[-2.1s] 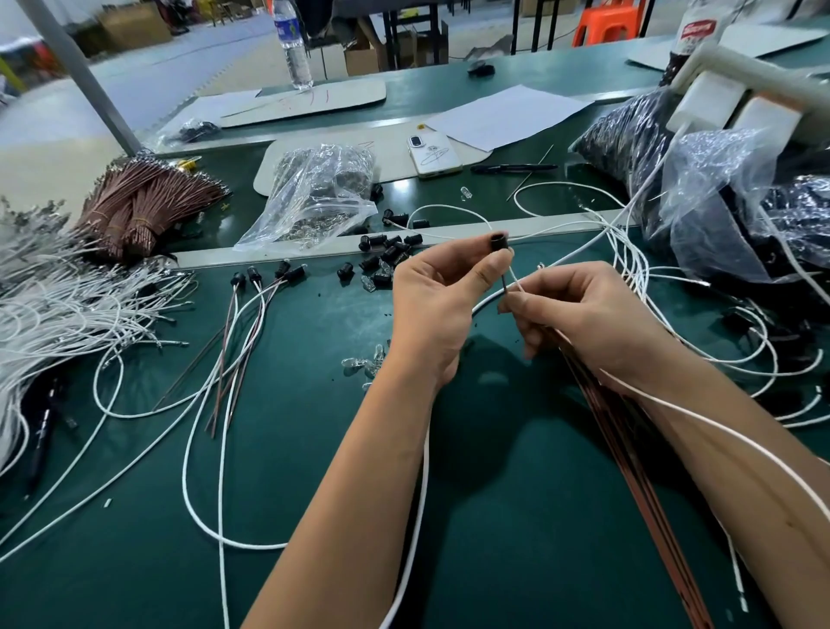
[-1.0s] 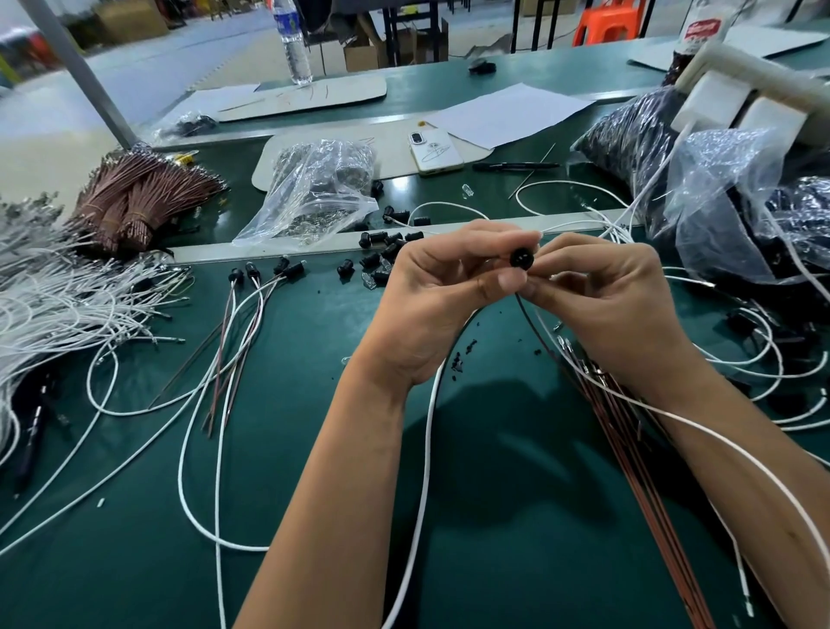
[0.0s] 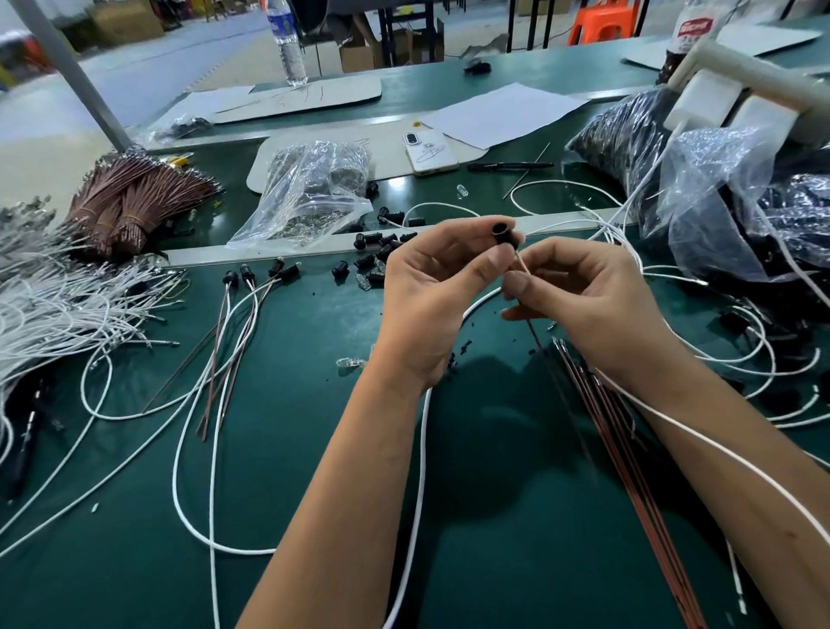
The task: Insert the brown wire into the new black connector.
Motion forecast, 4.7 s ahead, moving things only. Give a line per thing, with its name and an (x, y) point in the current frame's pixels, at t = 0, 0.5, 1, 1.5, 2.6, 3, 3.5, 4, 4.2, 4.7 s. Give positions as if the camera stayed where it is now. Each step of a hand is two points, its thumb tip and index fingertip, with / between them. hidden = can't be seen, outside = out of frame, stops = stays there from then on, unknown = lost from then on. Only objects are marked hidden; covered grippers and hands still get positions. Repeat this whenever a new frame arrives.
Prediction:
black connector: (503, 233) (499, 236) (490, 244) (491, 253) (505, 248) (505, 244) (489, 241) (489, 239) stops
brown wire: (534, 335) (557, 334) (556, 338) (550, 352) (563, 346) (566, 343) (540, 337) (543, 320) (551, 313) (546, 319)
white wire: (681, 425) (677, 427) (654, 437) (625, 439) (655, 430) (657, 420) (632, 424) (647, 421) stops
left hand: (503, 261)/(505, 234) (502, 260)/(508, 246) (503, 264)/(498, 255) (503, 269)/(498, 252) (516, 270)/(507, 250) (513, 266)/(506, 246) (498, 257)/(490, 241) (497, 257)/(486, 238) (501, 259)/(491, 237) (505, 259)/(496, 238)

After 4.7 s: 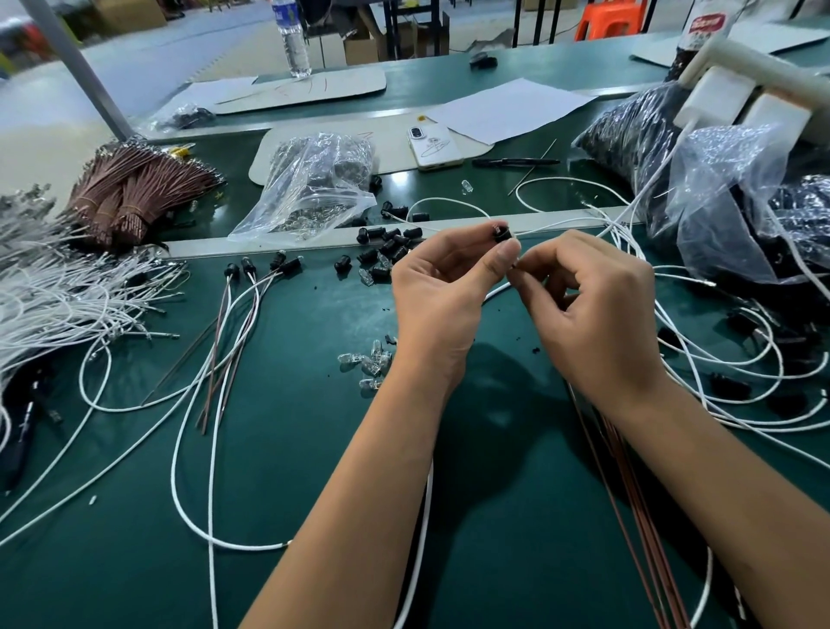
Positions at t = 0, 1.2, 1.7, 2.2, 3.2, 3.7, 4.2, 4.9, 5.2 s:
black connector: (502, 233) (492, 240) (497, 226) (527, 249) (515, 238) (490, 233) (488, 241) (298, 200) (323, 200)
brown wire: (551, 318) (553, 315) (544, 313) (556, 331) (547, 324) (528, 323) (524, 332) (279, 322) (291, 357)
white wire: (651, 421) (647, 424) (648, 416) (640, 410) (635, 409) (629, 407) (637, 407) (477, 380) (482, 407)
left hand: (511, 256)/(502, 235) (485, 241)/(488, 229) (503, 251)/(495, 227) (539, 276)/(522, 242) (528, 268)/(510, 230) (505, 257)/(492, 239) (501, 258)/(494, 248) (297, 211)/(342, 200) (317, 211)/(352, 204)
right hand: (520, 267)/(527, 276) (517, 271)/(523, 277) (519, 272)/(525, 277) (531, 260)/(530, 266) (517, 255)/(522, 273) (500, 275)/(512, 282) (491, 285)/(491, 298) (392, 347)/(377, 344) (372, 380)/(363, 378)

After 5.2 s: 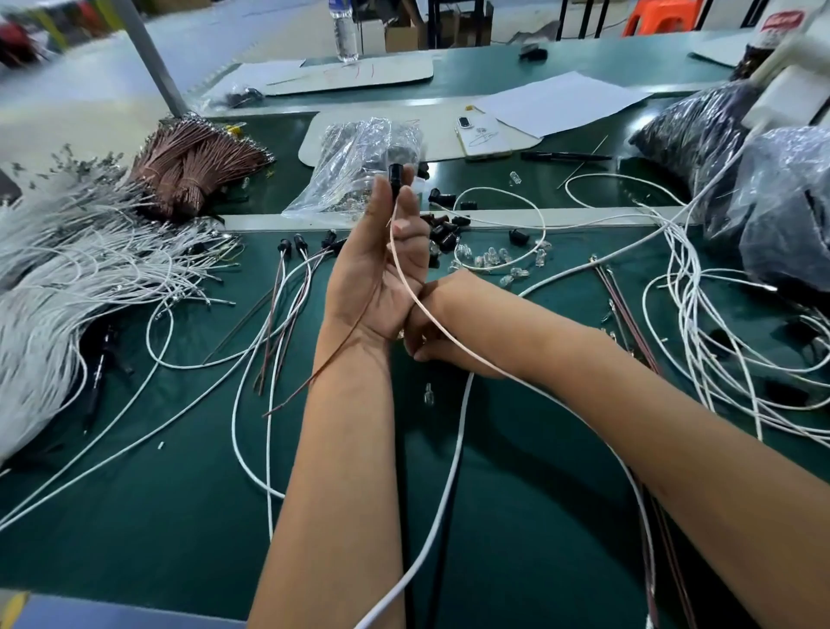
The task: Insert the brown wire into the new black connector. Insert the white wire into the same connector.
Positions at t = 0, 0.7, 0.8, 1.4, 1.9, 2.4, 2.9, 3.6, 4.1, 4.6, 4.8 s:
black connector: (396, 178) (541, 262) (547, 271) (553, 287) (559, 287) (557, 268) (564, 272) (573, 268) (571, 264) (572, 269) (569, 253)
brown wire: (353, 327) (413, 351) (424, 347) (432, 354) (435, 355) (453, 349) (457, 355) (470, 360) hidden hidden hidden
white wire: (534, 389) (624, 454) (634, 461) (648, 471) (650, 479) (654, 480) (639, 493) (640, 496) (635, 487) (639, 497) (638, 489)
small clear bulb: hidden (584, 257) (578, 258) (569, 281) (573, 278) (572, 266) (578, 268) (586, 264) (584, 264) (584, 267) (581, 251)
left hand: (391, 188)/(420, 184) (530, 283)/(537, 270) (538, 289)/(545, 274) (549, 301)/(552, 285) (550, 299)/(555, 285) (542, 285)/(556, 265) (549, 283)/(561, 268) (561, 274)/(567, 266) (555, 276)/(556, 262) (556, 279)/(561, 268) (550, 265)/(554, 256)
right hand: (421, 358)/(412, 355) (590, 237)/(585, 249) (583, 240)/(580, 251) (560, 274)/(571, 279) (573, 276)/(578, 279) (577, 267)/(573, 259) (580, 270)/(575, 260) (586, 262)/(583, 260) (583, 265)/(582, 261) (582, 268)/(579, 262) (584, 251)/(579, 245)

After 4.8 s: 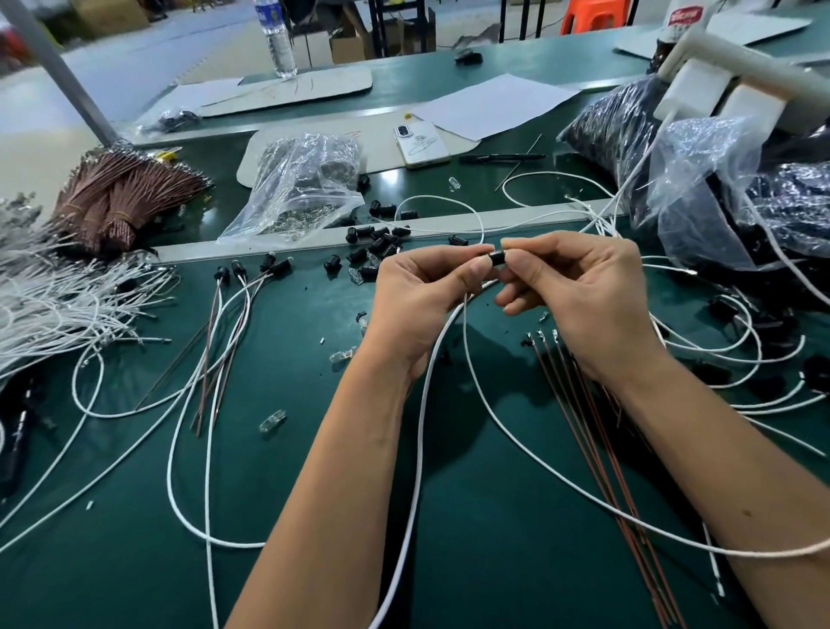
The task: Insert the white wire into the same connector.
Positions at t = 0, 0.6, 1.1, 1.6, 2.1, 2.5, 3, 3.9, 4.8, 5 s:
black connector: (497, 258) (504, 250) (563, 145) (335, 195) (269, 265) stops
brown wire: hidden hidden (451, 263) (231, 288) (221, 346) stops
white wire: (577, 488) (560, 468) (415, 394) (104, 371) (167, 463) stops
black connector: hidden hidden hidden hidden hidden (339, 274) (335, 263) (457, 247) (507, 271) (475, 252)
brown wire: hidden hidden hidden hidden hidden hidden hidden hidden (493, 314) (459, 255)
left hand: (481, 272)/(485, 262) (494, 268)/(496, 254) (463, 240)/(476, 274) (126, 363)/(107, 414) (158, 363)/(133, 388) (327, 300)/(318, 309) (326, 258)/(326, 269) (451, 268)/(447, 256) (504, 276)/(503, 264) (478, 255)/(477, 247)
right hand: (508, 256)/(503, 250) (515, 245)/(504, 237) (570, 130)/(548, 146) (325, 175)/(327, 196) (299, 231)/(302, 237) (335, 270)/(342, 259) (341, 260)/(331, 256) (509, 313)/(557, 321) (515, 194)/(516, 206) (481, 292)/(477, 305)

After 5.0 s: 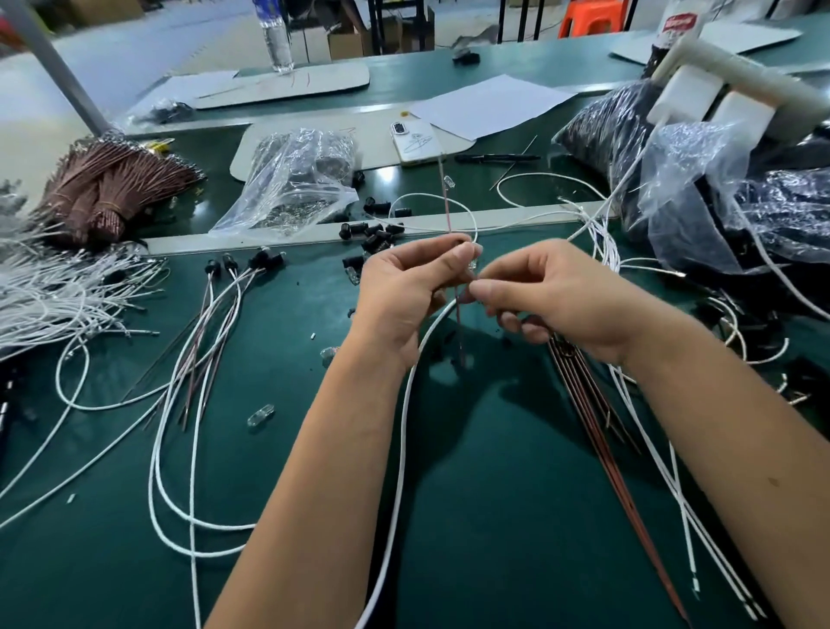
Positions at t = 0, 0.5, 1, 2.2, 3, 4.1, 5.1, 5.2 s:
black connector: (467, 250) (480, 253) (486, 253) (475, 285) (484, 282) (417, 223) (500, 267) (507, 274)
brown wire: (451, 253) (470, 271) (476, 266) (630, 201) (596, 209) (451, 321) (497, 408) (497, 416)
white wire: hidden hidden hidden hidden hidden hidden (599, 271) (605, 245)
left hand: (470, 253)/(469, 245) (484, 256)/(486, 249) (488, 261)/(491, 251) (475, 309)/(469, 288) (488, 302)/(476, 285) (435, 226)/(420, 226) (511, 265)/(502, 263) (518, 271)/(508, 267)
right hand: (472, 290)/(469, 303) (473, 295)/(475, 307) (481, 294)/(474, 307) (500, 247)/(510, 242) (485, 265)/(493, 262) (460, 364)/(473, 374) (593, 255)/(617, 268) (613, 218)/(623, 247)

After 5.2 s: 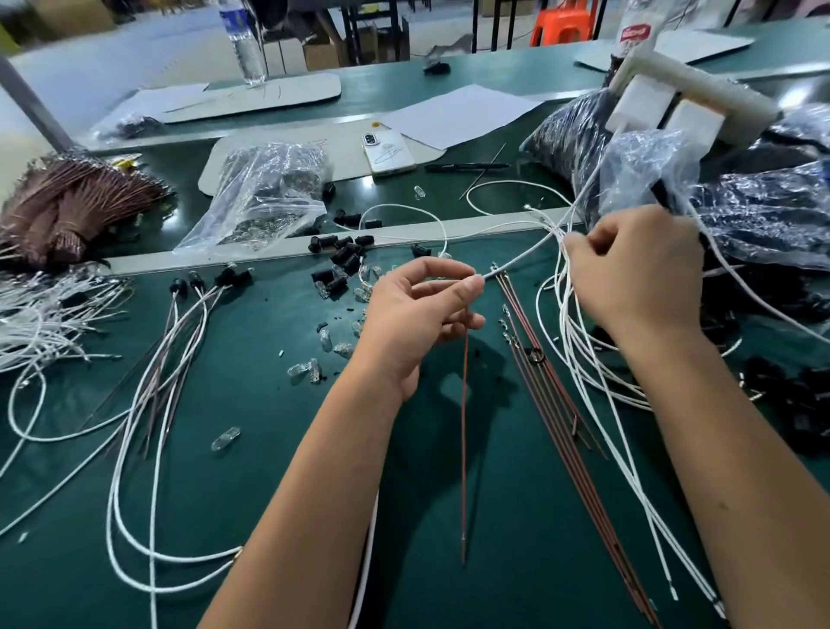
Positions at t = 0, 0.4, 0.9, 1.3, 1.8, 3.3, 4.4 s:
black connector: (469, 285) (514, 331) (399, 274) (414, 276) (446, 297) (417, 276) (291, 244)
brown wire: (464, 428) (434, 440) (351, 403) (369, 403) (403, 421) (387, 401) (374, 336)
white wire: (565, 253) (525, 217) (478, 241) (506, 279) (484, 175) (464, 237) (394, 245)
left hand: (479, 282)/(470, 279) (516, 335)/(520, 326) (397, 268)/(424, 269) (411, 270)/(425, 258) (458, 325)/(449, 292) (425, 294)/(415, 273) (305, 238)/(283, 240)
right hand: (571, 226)/(582, 254) (529, 196)/(526, 219) (453, 310)/(480, 272) (466, 277)/(464, 282) (474, 260)/(476, 268) (401, 333)/(437, 351) (501, 300)/(545, 293)

